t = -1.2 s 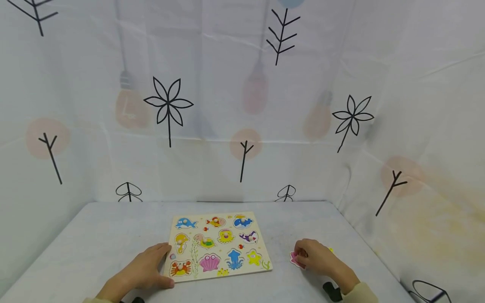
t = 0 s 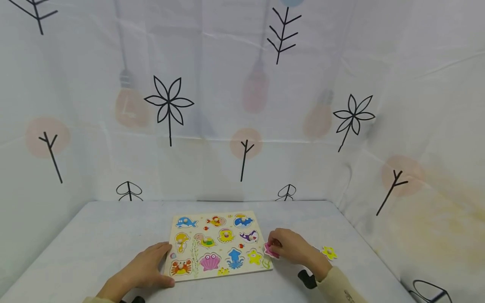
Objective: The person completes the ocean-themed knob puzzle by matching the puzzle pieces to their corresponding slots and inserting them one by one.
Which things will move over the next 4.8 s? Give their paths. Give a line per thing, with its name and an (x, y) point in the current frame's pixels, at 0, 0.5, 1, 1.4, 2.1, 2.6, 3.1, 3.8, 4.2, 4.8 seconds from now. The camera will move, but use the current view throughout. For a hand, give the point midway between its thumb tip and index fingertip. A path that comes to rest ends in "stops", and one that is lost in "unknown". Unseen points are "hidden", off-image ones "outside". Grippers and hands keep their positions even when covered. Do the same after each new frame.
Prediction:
pink shell puzzle piece: (272, 250) (243, 252) (220, 257) (210, 261) stops
right hand: (276, 250) (246, 252) (224, 257) (213, 261) (210, 263) (211, 264) (210, 264) (211, 262) (234, 259) (280, 254)

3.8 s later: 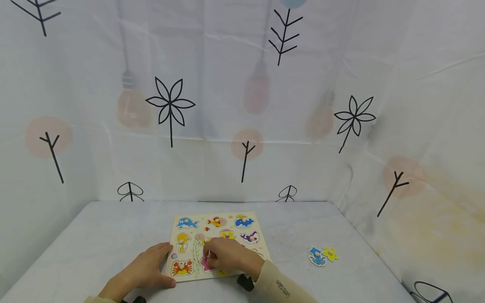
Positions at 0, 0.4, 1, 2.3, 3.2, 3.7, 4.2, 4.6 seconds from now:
blue squid puzzle piece: (317, 257) (317, 257) (317, 257) (317, 258) (314, 257) (301, 256) (277, 252) (258, 254)
right hand: (212, 263) (235, 260) (280, 255) (319, 256) (319, 255) (305, 253) (281, 250) (262, 252)

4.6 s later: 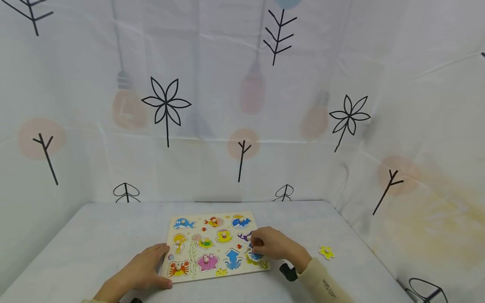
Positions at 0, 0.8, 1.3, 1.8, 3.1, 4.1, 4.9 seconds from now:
blue squid puzzle piece: (255, 253) (233, 260) stops
right hand: (259, 252) (237, 259) (235, 260) (235, 261) (293, 252) (328, 250) (332, 254)

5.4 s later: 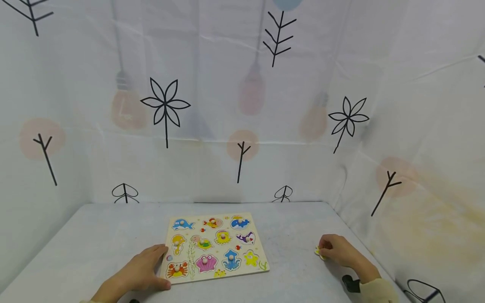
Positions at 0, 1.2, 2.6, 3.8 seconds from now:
yellow starfish puzzle piece: (321, 252) (280, 250) (250, 258) (250, 259)
right hand: (328, 253) (284, 249) (255, 260) (254, 261)

